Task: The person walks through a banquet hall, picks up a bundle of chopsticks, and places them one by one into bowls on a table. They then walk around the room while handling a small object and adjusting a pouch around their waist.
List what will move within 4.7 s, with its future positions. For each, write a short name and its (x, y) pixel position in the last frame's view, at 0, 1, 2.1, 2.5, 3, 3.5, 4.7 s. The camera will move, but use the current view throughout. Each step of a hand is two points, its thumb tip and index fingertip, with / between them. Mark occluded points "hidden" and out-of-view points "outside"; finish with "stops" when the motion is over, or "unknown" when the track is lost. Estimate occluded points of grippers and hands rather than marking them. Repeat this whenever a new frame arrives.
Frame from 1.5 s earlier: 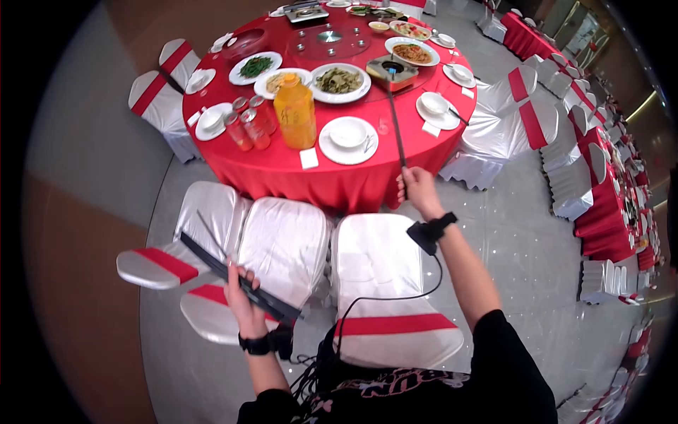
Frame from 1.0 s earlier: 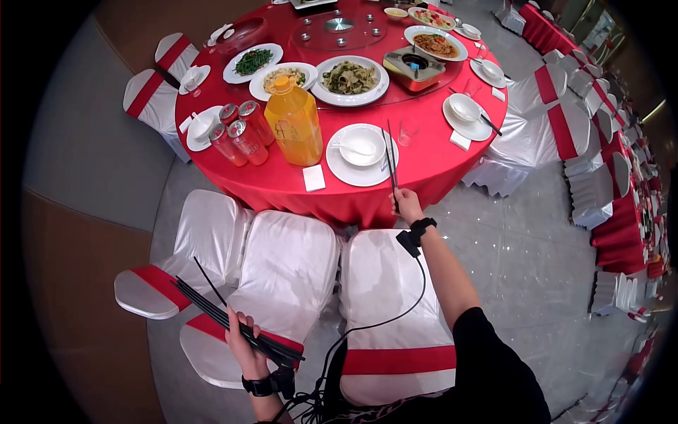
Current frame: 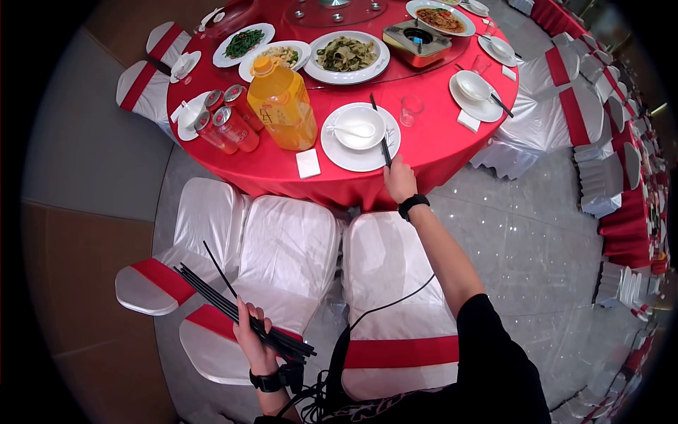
bundle of black chopsticks: (242, 312) (240, 320) (111, 412) (93, 365) (61, 268) (78, 182) (122, 104)
pair of black chopsticks: hidden hidden hidden hidden (59, 254) (93, 184) (197, 108)
left hand: (238, 302)/(246, 308) (232, 309)/(241, 312) (102, 404)/(108, 406) (88, 360)/(91, 355) (58, 261)/(61, 258) (77, 172)/(78, 177) (125, 95)/(123, 102)
right hand: (386, 167)/(396, 165) (400, 160)/(412, 168) (118, 420)/(122, 414) (97, 366)/(100, 364) (64, 267)/(67, 266) (92, 183)/(95, 186) (192, 134)/(197, 139)

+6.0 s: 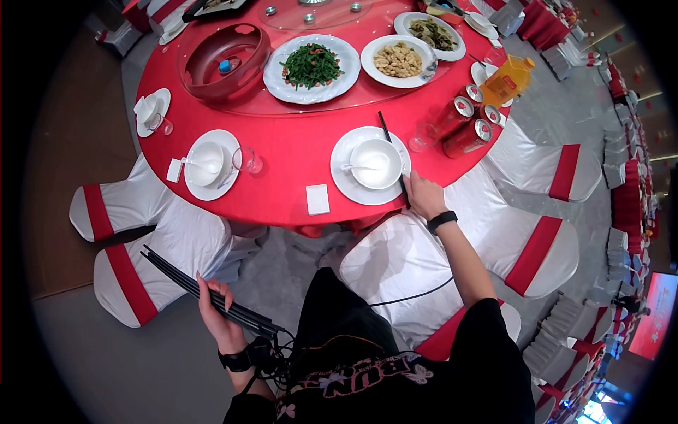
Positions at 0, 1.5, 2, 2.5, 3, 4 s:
bundle of black chopsticks: (209, 294) (116, 216) (128, 209) (108, 214) stops
pair of black chopsticks: hidden (113, 197) (189, 169) (228, 164) stops
left hand: (196, 280)/(209, 286) (114, 205)/(129, 202) (125, 188)/(126, 201) (105, 199)/(108, 213) stops
right hand: (407, 179)/(416, 182) (124, 235)/(131, 238) (186, 209)/(191, 217) (222, 189)/(228, 195) (225, 185)/(230, 186) (219, 182)/(228, 187)

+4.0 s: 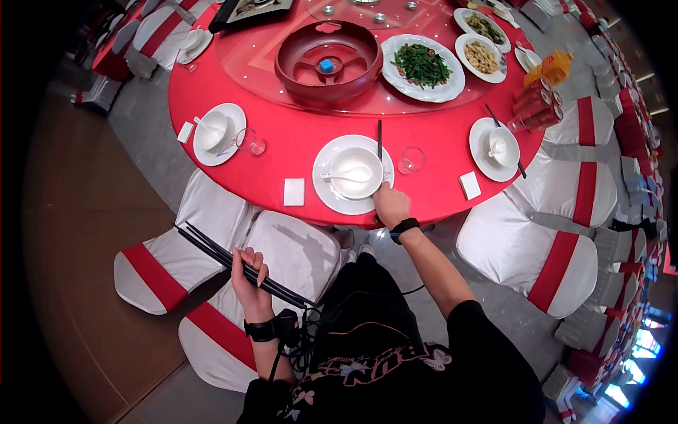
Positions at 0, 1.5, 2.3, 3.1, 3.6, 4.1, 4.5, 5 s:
bundle of black chopsticks: (246, 268) (169, 293) (174, 294) (175, 295) (174, 294) (174, 293) (174, 293) (157, 301)
pair of black chopsticks: hidden (210, 153) (229, 149) (223, 147) stops
left hand: (232, 249)/(245, 265) (158, 285)/(168, 274) (168, 287)/(176, 284) (169, 288)/(177, 283) (167, 285)/(176, 285) (168, 286)/(175, 283) (168, 286)/(175, 283) (150, 292)/(164, 297)
right hand: (378, 189)/(387, 193) (208, 166)/(208, 175) (223, 158)/(227, 166) (216, 165)/(222, 173) (214, 167)/(218, 175) (219, 158)/(223, 169) (219, 154)/(224, 168) (182, 288)/(191, 294)

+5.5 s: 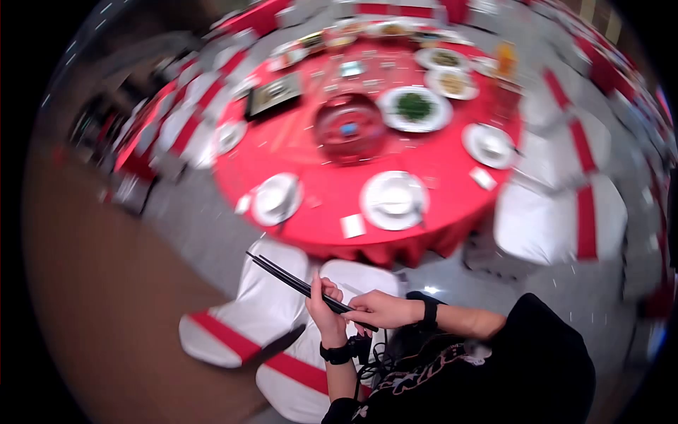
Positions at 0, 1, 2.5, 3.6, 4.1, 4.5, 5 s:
bundle of black chopsticks: (311, 291) (663, 227) (545, 17) outside outside outside (280, 2)
pair of black chopsticks: hidden hidden (568, 32) outside outside outside (252, 10)
left hand: (313, 274)/(325, 288) (666, 229)/(663, 237) (545, 16)/(548, 20) outside outside outside (279, 3)/(280, 3)
right hand: (348, 315)/(358, 324) (665, 246)/(662, 249) (577, 38)/(577, 40) outside outside outside (259, 7)/(259, 9)

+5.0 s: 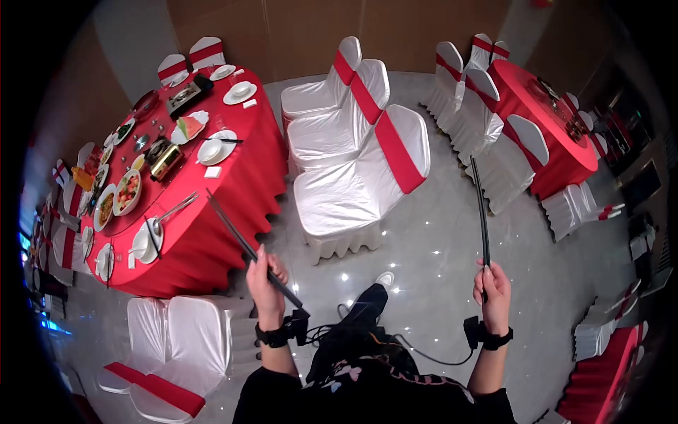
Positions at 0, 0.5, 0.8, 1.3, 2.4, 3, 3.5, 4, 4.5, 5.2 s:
bundle of black chopsticks: (254, 252) (429, 79) (428, 67) (391, 30) (311, 16) (289, 19) (260, 30) (246, 36) stops
pair of black chopsticks: (483, 220) (509, 103) (468, 60) (406, 14) (291, 11) (235, 49) (217, 70) (219, 76) stops
left hand: (259, 251)/(271, 267) (432, 79)/(438, 87) (428, 66)/(435, 71) (390, 28)/(396, 31) (309, 16)/(312, 15) (289, 19)/(289, 19) (259, 31)/(260, 30) (244, 37)/(246, 36) stops
right hand: (487, 271)/(478, 265) (520, 120)/(514, 120) (483, 71)/(479, 72) (419, 20)/(415, 22) (302, 8)/(300, 11) (245, 41)/(245, 42) (226, 61)/(227, 62) (228, 65)/(225, 67) stops

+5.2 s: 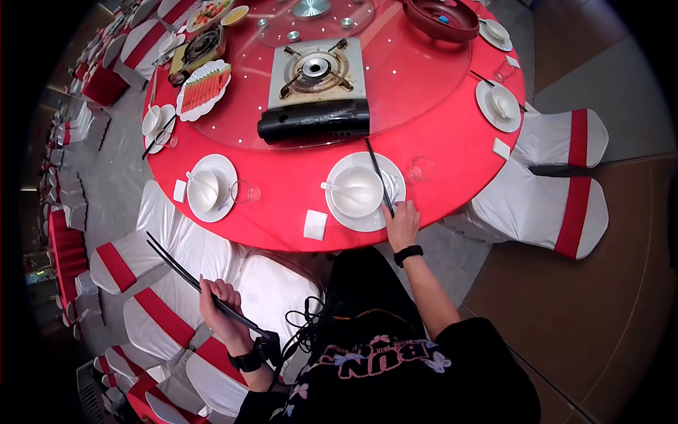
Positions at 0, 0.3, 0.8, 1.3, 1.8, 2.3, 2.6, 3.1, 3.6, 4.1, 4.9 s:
bundle of black chopsticks: (206, 290) (215, 289) (163, 308) (197, 218) (201, 202) (205, 200) (204, 195) (203, 194) (204, 194) (203, 193) (197, 212)
left hand: (198, 281)/(214, 295) (213, 278)/(230, 293) (194, 287)/(210, 297) (177, 309)/(191, 308) (193, 266)/(201, 268) (196, 258)/(206, 261) (215, 232)/(224, 239) (213, 233)/(220, 240) (213, 233)/(221, 237) (211, 232)/(220, 237) (182, 292)/(190, 294)
right hand: (388, 206)/(397, 208) (400, 237)/(399, 243) (214, 329)/(224, 333) (215, 243)/(221, 250) (216, 225)/(221, 233) (217, 220)/(221, 230) (215, 220)/(219, 229) (215, 224)/(218, 232) (216, 225)/(219, 233) (215, 223)/(218, 232) (245, 267)/(254, 273)

